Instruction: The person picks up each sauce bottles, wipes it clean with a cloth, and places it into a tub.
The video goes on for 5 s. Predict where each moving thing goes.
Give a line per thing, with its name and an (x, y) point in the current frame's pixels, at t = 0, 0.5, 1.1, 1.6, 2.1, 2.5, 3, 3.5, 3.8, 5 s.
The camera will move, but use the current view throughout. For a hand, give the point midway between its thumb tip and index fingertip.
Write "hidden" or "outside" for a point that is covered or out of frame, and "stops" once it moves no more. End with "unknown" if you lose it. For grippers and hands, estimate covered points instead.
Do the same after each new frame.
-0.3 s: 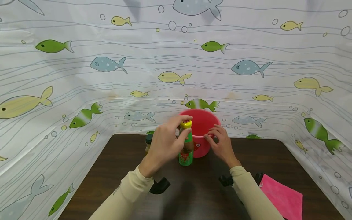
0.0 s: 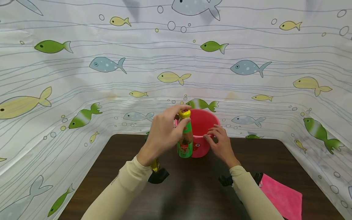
sauce bottle with green label and yellow cap: (185, 136) (185, 125) (189, 116) (191, 113) (192, 118) (193, 125) (193, 126) (193, 128) (193, 127) (190, 130)
left hand: (186, 114) (184, 102) (189, 94) (192, 94) (192, 101) (192, 110) (190, 119) (191, 123) (191, 123) (184, 116)

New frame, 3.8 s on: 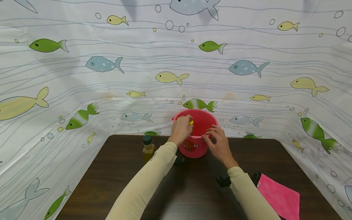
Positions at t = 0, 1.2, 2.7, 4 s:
left hand: (189, 123) (183, 117) (157, 153) (145, 140)
right hand: (200, 137) (200, 138) (204, 149) (203, 190)

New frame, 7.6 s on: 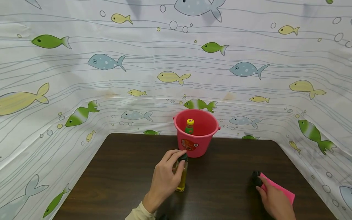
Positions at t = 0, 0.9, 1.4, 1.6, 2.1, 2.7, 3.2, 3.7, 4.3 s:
pink cloth with black trim: (274, 189) (229, 165) (197, 169) (195, 168) (193, 169) (192, 169) (192, 169) stops
right hand: (255, 183) (233, 156) (193, 160) (191, 159) (187, 156) (185, 158) (186, 160) (187, 161) (189, 162)

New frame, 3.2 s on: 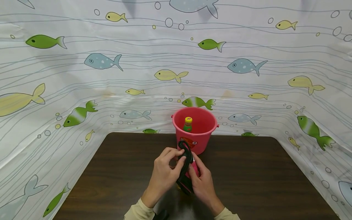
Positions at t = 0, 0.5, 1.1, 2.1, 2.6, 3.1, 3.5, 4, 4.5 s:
pink cloth with black trim: (188, 167) (188, 167) (187, 168) (188, 179) (188, 177) (188, 173) (189, 169) (193, 160) (187, 162)
right hand: (184, 158) (185, 159) (187, 160) (186, 174) (187, 173) (188, 166) (189, 160) (196, 152) (186, 155)

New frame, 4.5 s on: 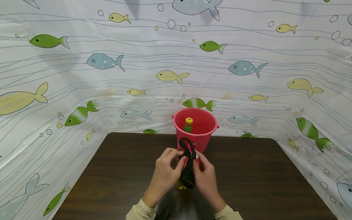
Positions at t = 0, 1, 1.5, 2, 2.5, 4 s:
pink cloth with black trim: (188, 163) (189, 164) (189, 168) (190, 172) (194, 173) (188, 158)
right hand: (187, 156) (187, 159) (188, 169) (189, 175) (193, 183) (187, 157)

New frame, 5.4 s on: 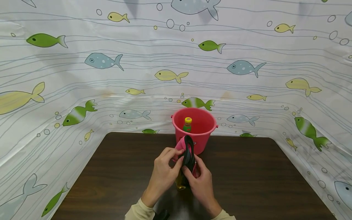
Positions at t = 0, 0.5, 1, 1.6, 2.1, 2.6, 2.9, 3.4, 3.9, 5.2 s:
pink cloth with black trim: (188, 158) (188, 158) (188, 158) (191, 164) (192, 174) (192, 167) (195, 161) (192, 154) (190, 158) (191, 166)
right hand: (182, 160) (184, 160) (187, 158) (186, 169) (187, 178) (188, 169) (193, 162) (190, 155) (186, 161) (186, 171)

